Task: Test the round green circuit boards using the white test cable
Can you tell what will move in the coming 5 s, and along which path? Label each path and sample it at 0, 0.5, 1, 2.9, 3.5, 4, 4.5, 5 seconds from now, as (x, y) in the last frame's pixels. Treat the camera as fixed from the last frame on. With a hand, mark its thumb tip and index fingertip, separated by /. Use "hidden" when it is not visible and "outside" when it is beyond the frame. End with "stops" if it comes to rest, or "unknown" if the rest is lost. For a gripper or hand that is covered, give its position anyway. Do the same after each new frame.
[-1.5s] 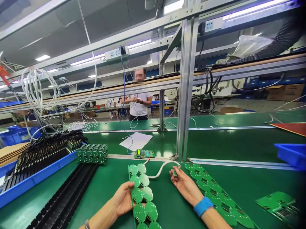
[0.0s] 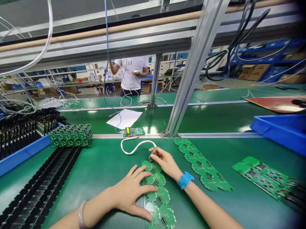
panel of round green circuit boards: (157, 194) (156, 191) (156, 189) hidden hidden hidden hidden (162, 201)
white test cable: (133, 151) (132, 150) (128, 148) hidden hidden hidden (147, 145) (133, 151)
right hand: (150, 154)/(149, 152) (149, 155)/(147, 153) (147, 156)/(145, 158) unknown

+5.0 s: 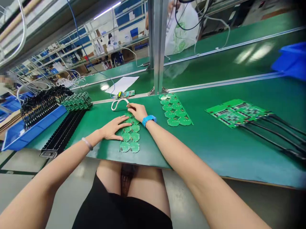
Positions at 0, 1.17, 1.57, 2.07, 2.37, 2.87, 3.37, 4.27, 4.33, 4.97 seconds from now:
panel of round green circuit boards: (131, 132) (129, 131) (130, 133) (131, 132) (130, 131) (130, 129) (130, 127) (128, 124) (129, 123) (130, 122)

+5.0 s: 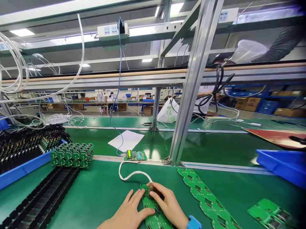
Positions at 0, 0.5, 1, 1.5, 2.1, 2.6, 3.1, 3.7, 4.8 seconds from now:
panel of round green circuit boards: (154, 213) (155, 216) (157, 220) (157, 219) (155, 216) (156, 218) stops
right hand: (151, 191)/(146, 187) (151, 191)/(146, 187) (151, 190)/(147, 186) (150, 190)/(147, 187) (152, 195)/(151, 195) (150, 198)/(149, 198) (149, 199)/(148, 200) (149, 200)/(148, 201) (149, 197)/(145, 194)

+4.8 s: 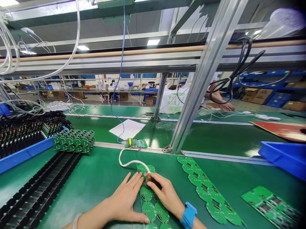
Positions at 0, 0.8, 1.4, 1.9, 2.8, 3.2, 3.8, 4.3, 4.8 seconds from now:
panel of round green circuit boards: (153, 199) (152, 198) (153, 199) (151, 201) (150, 203) (150, 200) (148, 194) hidden hidden
left hand: (151, 226)/(145, 178) (151, 226)/(146, 178) (151, 224)/(145, 179) (146, 221)/(143, 177) (147, 222)/(142, 177) (146, 216)/(141, 175) outside/(146, 176) unknown
right hand: (148, 181)/(144, 178) (148, 180)/(144, 178) (149, 180)/(146, 178) (148, 190)/(148, 190) (148, 192)/(149, 194) (147, 189)/(146, 189) (146, 184)/(143, 181) stops

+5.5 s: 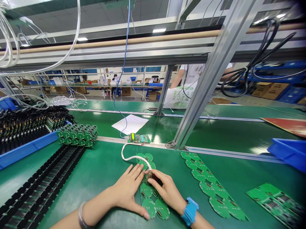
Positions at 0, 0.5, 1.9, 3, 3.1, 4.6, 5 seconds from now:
white test cable: (130, 158) (131, 159) (133, 164) (132, 162) (132, 163) (131, 162) (139, 156)
right hand: (148, 177)/(145, 176) (149, 177)/(148, 177) (149, 193)/(152, 197) (148, 192)/(152, 195) (148, 192)/(151, 194) (147, 192)/(150, 195) (162, 167)/(159, 161)

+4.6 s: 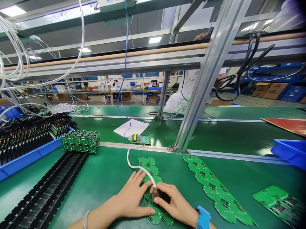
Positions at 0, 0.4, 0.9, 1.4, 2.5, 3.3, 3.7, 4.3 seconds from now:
panel of round green circuit boards: (152, 188) (156, 197) (159, 205) stops
white test cable: (134, 167) (142, 161) (143, 160) (141, 158) stops
left hand: (156, 219)/(155, 182) outside/(156, 200) outside/(159, 211) outside/(159, 211) outside/(159, 205) outside/(158, 204) outside/(156, 201) outside/(155, 201)
right hand: (152, 198)/(155, 201) (165, 171)/(162, 166) (164, 168)/(161, 164) (161, 169)/(159, 167) stops

